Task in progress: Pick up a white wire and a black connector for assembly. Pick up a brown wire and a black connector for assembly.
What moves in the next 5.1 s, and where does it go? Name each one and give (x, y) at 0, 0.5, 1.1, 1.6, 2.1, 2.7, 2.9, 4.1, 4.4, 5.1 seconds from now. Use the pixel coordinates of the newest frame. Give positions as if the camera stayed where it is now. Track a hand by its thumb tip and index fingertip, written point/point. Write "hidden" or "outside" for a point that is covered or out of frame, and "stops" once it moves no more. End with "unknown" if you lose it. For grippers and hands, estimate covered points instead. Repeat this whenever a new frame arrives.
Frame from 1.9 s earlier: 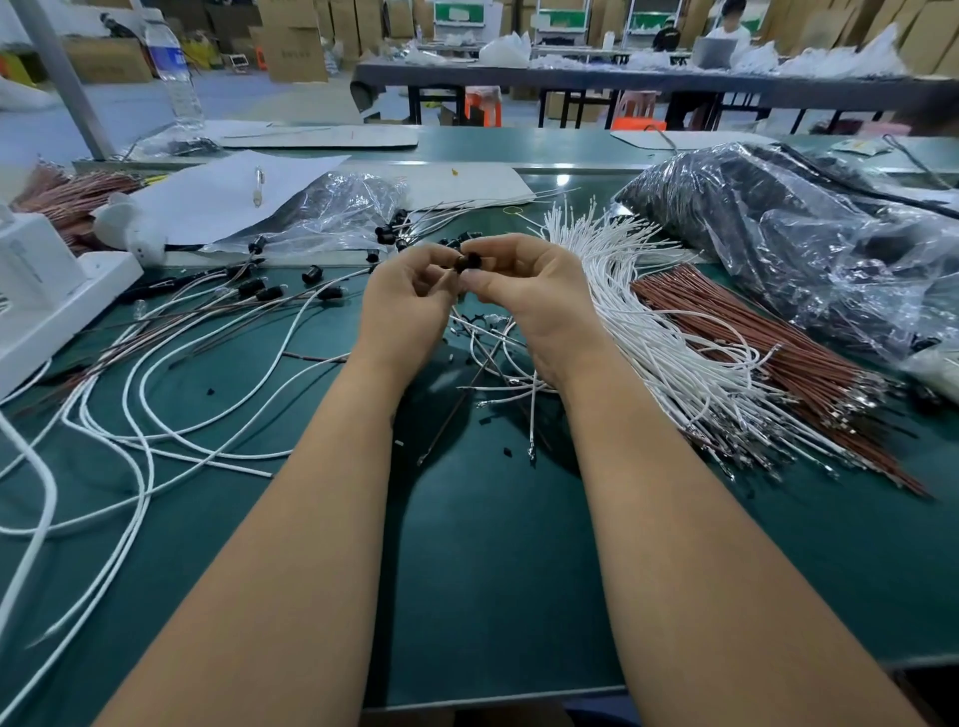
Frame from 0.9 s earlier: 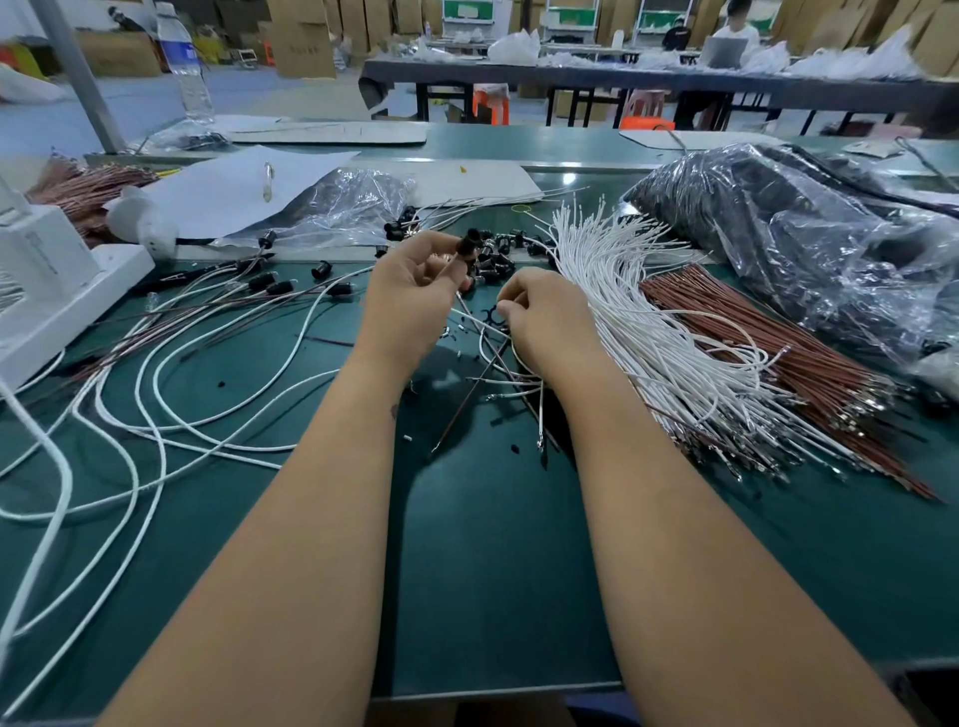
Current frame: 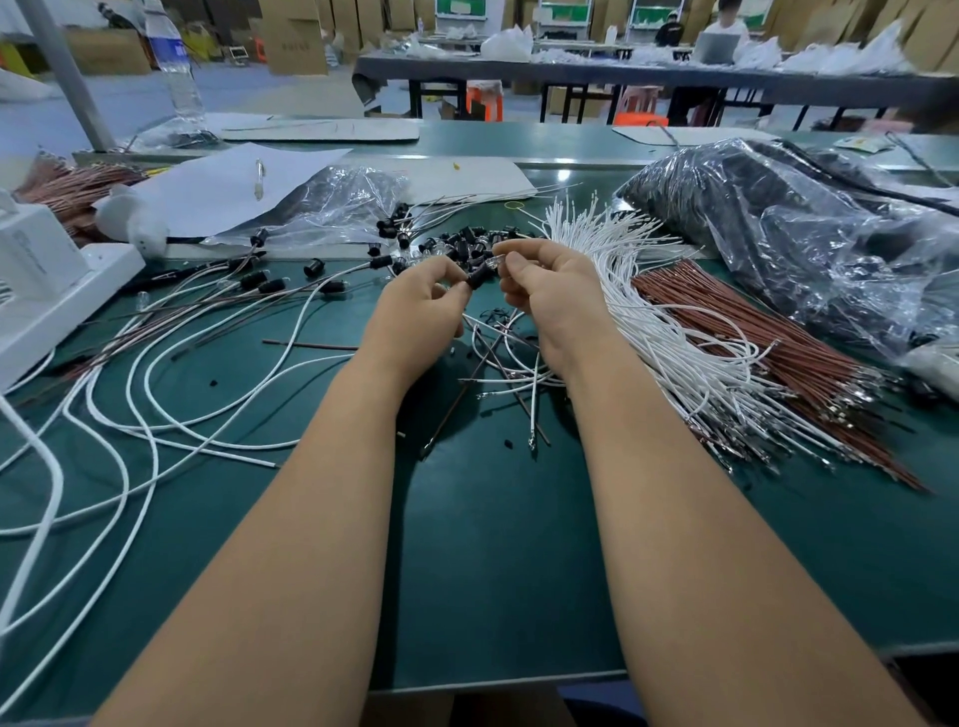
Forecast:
black connector with white and brown wires: (478, 276) (481, 278) (482, 266) (479, 280) (494, 261) (332, 287) (336, 285) (359, 274) stops
white wire: hidden hidden hidden hidden hidden hidden (446, 307) (500, 231) (504, 264) (549, 242)
left hand: (464, 283)/(472, 295) (464, 285)/(468, 288) (466, 273)/(469, 282) (466, 284)/(469, 293) (428, 276)/(429, 298) (416, 302)/(435, 286) (362, 297)/(348, 275) (435, 303)/(446, 285) (419, 300)/(419, 251) (492, 234)/(484, 205)
right hand: (509, 262)/(491, 252) (510, 271)/(492, 268) (499, 255)/(497, 257) (494, 270)/(493, 279) (512, 254)/(512, 252) (507, 275)/(495, 274) (479, 311)/(476, 322) (539, 252)/(528, 239) (542, 286)/(520, 259) (566, 265)/(552, 244)

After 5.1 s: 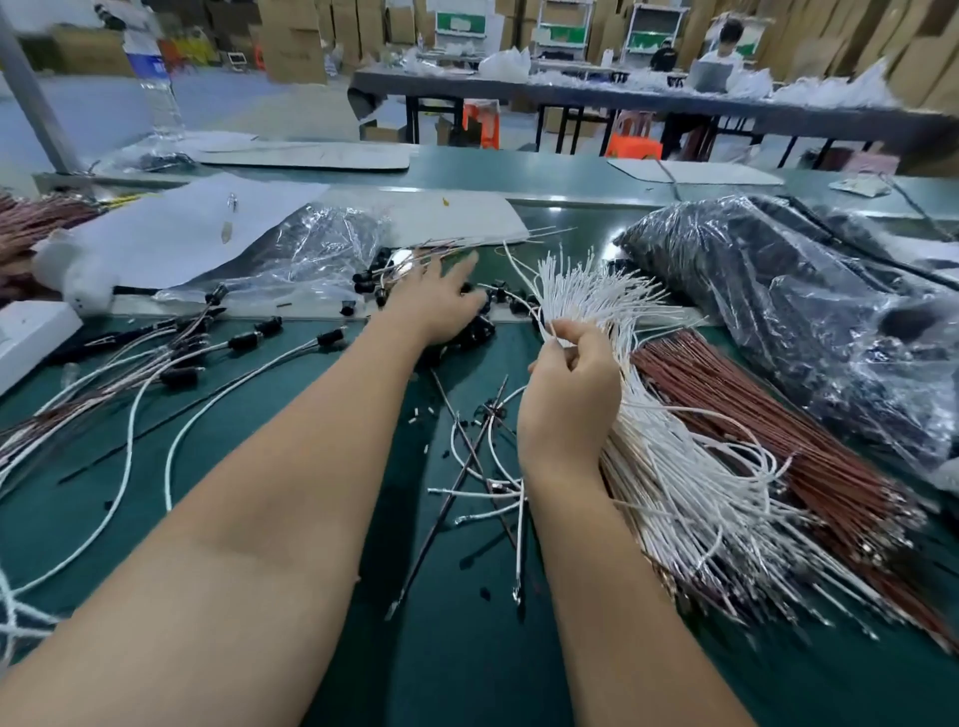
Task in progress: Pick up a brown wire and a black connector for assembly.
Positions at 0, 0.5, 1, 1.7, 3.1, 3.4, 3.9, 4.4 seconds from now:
white wire: (541, 321) (535, 315) (534, 326) (453, 345) (479, 346) (485, 341) (477, 336) (474, 341)
black connector: hidden hidden hidden hidden (406, 325) (432, 332) (441, 329) (446, 336)
left hand: (480, 291)/(472, 256) (463, 327)/(487, 323) (461, 338)/(486, 353) (436, 353)/(449, 370) (398, 332)/(403, 316) (422, 336)/(430, 321) (432, 338)/(437, 318) (437, 342)/(440, 326)
right hand: (560, 347)/(545, 324) (554, 344)/(538, 321) (611, 332)/(582, 309) (500, 352)/(470, 330) (497, 354)/(472, 341) (501, 352)/(476, 339) (500, 352)/(477, 336) (499, 352)/(471, 340)

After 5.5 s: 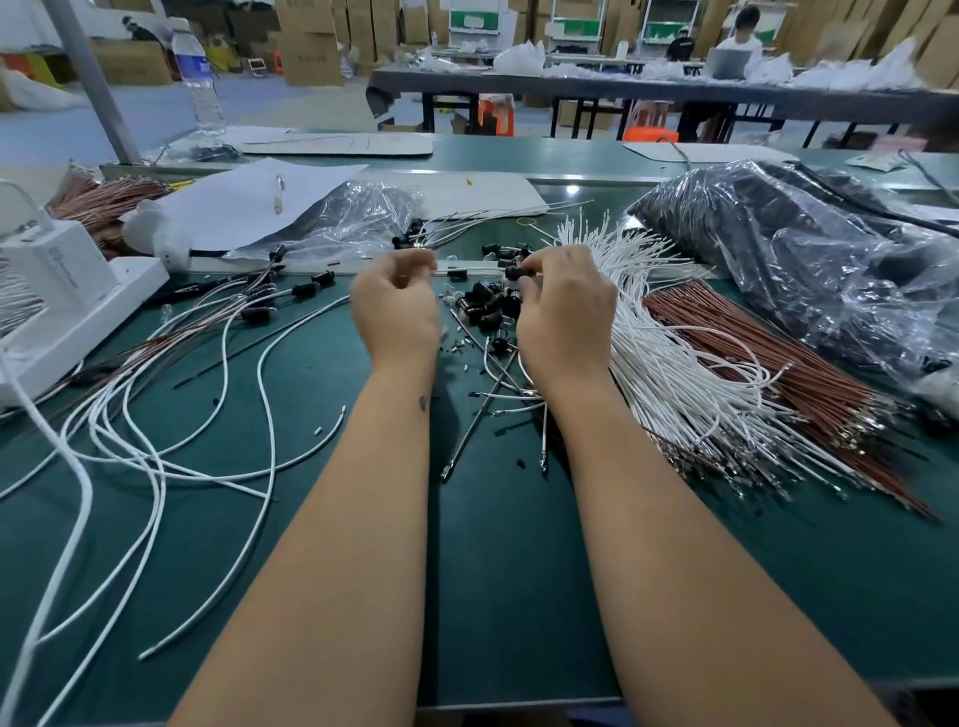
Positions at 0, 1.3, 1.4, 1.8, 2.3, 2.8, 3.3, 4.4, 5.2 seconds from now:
white wire: (474, 271) (368, 331) (363, 336) (325, 344) (325, 364) (321, 386) (320, 394) (315, 408) (306, 417)
black connector: (514, 273) (501, 277) (502, 283) (516, 284) (506, 290) (499, 287) (475, 270) (502, 273) (507, 274)
left hand: (422, 273)/(436, 257) (474, 286)/(495, 262) (450, 291)/(476, 274) (404, 306)/(417, 282) (426, 296)/(450, 296) (448, 288)/(468, 283) (456, 271)/(467, 271) (478, 277)/(492, 272) (503, 279)/(511, 282)
right hand: (524, 276)/(524, 263) (513, 277)/(512, 268) (516, 279)/(515, 271) (532, 281)/(531, 277) (518, 279)/(521, 284) (512, 284)/(507, 283) (527, 275)/(522, 271) (528, 265)/(522, 279) (514, 259)/(510, 263)

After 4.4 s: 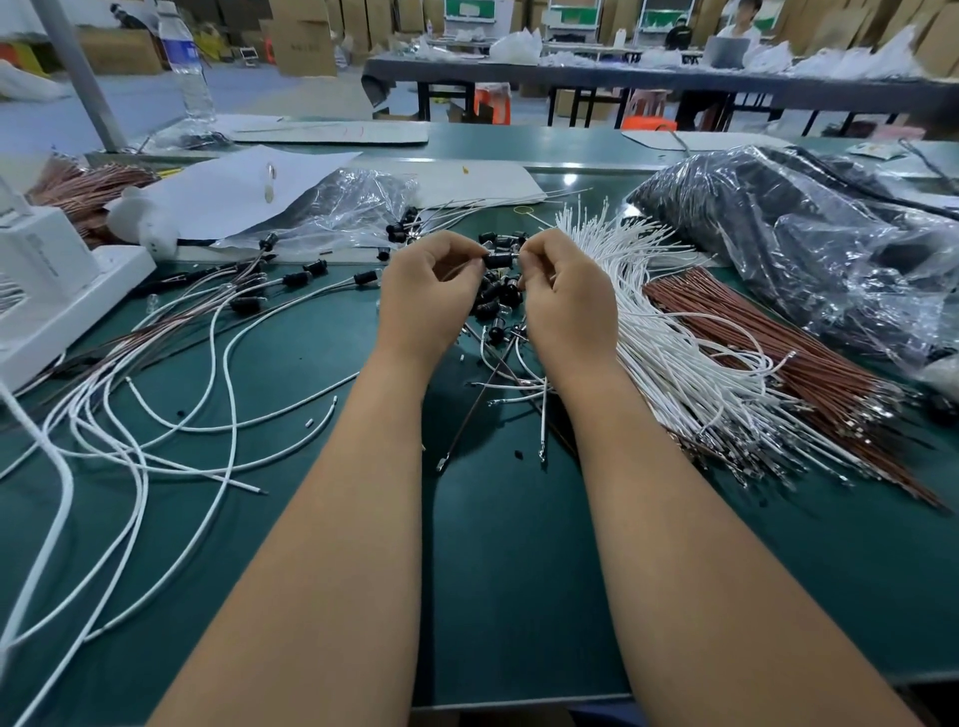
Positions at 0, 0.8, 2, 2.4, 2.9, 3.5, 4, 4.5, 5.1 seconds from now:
white wire: (307, 400) (297, 409) (293, 421) (292, 421) (290, 426) (291, 425) (297, 418) (327, 356) (322, 355)
brown wire: hidden hidden hidden (528, 270) (526, 267) (525, 276) (468, 269) (478, 256) (475, 265)
left hand: (475, 265)/(489, 260) (500, 267)/(509, 270) (473, 254)/(475, 260) (466, 261)/(475, 267) (469, 265)/(471, 279) (482, 276)/(484, 283) (485, 275)/(494, 272) (474, 265)/(493, 204) (453, 265)/(470, 235)
right hand: (525, 252)/(519, 267) (512, 246)/(507, 250) (565, 302)/(544, 301) (537, 272)/(518, 267) (541, 269)/(526, 266) (527, 278)/(507, 275) (515, 276)/(502, 258) (515, 263)/(506, 251) (518, 272)/(509, 260)

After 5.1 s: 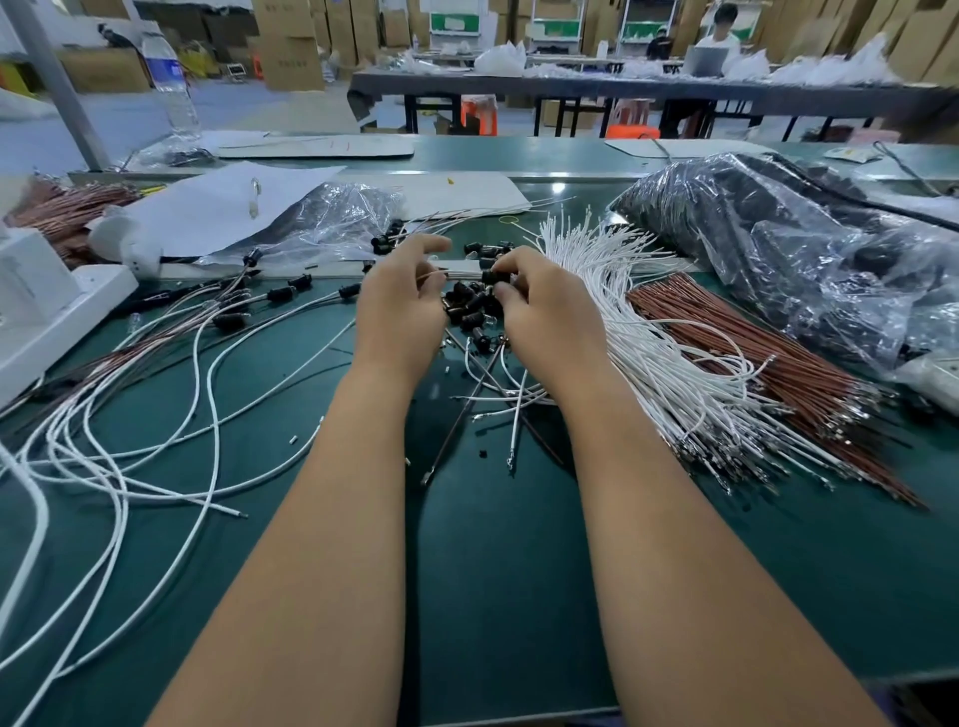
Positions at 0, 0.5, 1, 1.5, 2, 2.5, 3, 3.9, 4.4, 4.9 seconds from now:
white wire: (304, 369) (302, 371) (306, 373) (303, 379) (307, 387) (307, 393) (309, 403) (294, 410) (286, 414) (270, 416)
black connector: (496, 277) (467, 257) (483, 265) (487, 272) (497, 272) (494, 269) (498, 278) (487, 286) (458, 255) (379, 270)
brown wire: (457, 276) (337, 344) (338, 347) (340, 356) (341, 360) (342, 370) (342, 383) (323, 391) (304, 401) (288, 409)
left hand: (434, 276)/(451, 246) (447, 259)/(449, 262) (460, 268)/(466, 267) (469, 278)/(475, 280) (479, 284)/(489, 293) (477, 277)/(486, 290) (484, 289)/(488, 302) (478, 293)/(489, 303) (444, 281)/(461, 277) (361, 292)/(369, 287)
right hand: (499, 281)/(490, 270) (518, 274)/(510, 264) (520, 258)/(516, 264) (525, 255)/(522, 257) (524, 264)/(521, 273) (525, 255)/(512, 266) (519, 266)/(514, 273) (491, 269)/(502, 282) (492, 268)/(493, 262) (425, 347)/(390, 307)

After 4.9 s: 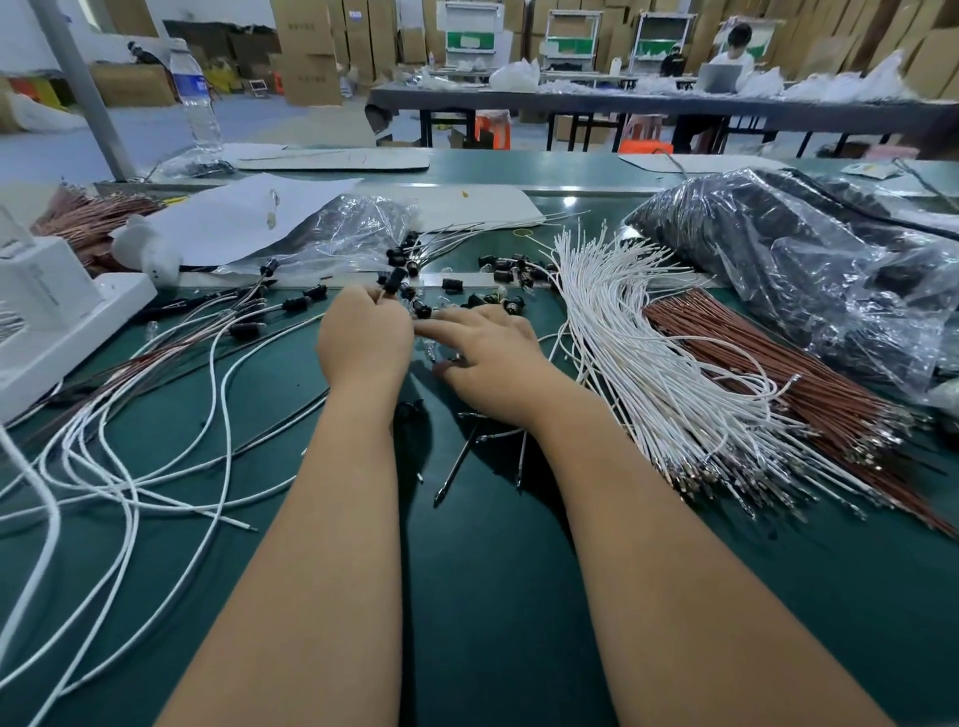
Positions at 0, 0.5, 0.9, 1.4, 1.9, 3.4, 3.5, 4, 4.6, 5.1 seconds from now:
white wire: (282, 426) (287, 429) (300, 432) (306, 426) (307, 424) (305, 420) (305, 421) (303, 422) (307, 419) (311, 418)
black connector: (394, 280) (412, 271) (470, 272) (503, 290) (507, 299) (507, 311) (506, 313) (506, 318) (498, 300) (497, 309)
brown wire: (300, 418) (305, 425) (322, 422) (328, 419) (327, 416) (325, 398) (325, 398) (324, 393) (326, 395) (334, 391)
left hand: (376, 302)/(384, 298) (404, 301)/(426, 298) (459, 288)/(472, 295) (490, 303)/(501, 303) (495, 309)/(506, 316) (492, 313)/(497, 312) (491, 313)/(496, 314) (494, 318)/(499, 318) (486, 299)/(491, 315) (496, 308)/(497, 316)
right hand: (438, 359)/(405, 318) (445, 358)/(420, 337) (507, 276)/(517, 289) (531, 260)/(526, 286) (526, 269)/(519, 275) (523, 286)/(520, 306) (524, 286)/(520, 309) (517, 287)/(515, 308) (532, 300)/(509, 281) (500, 297)/(513, 295)

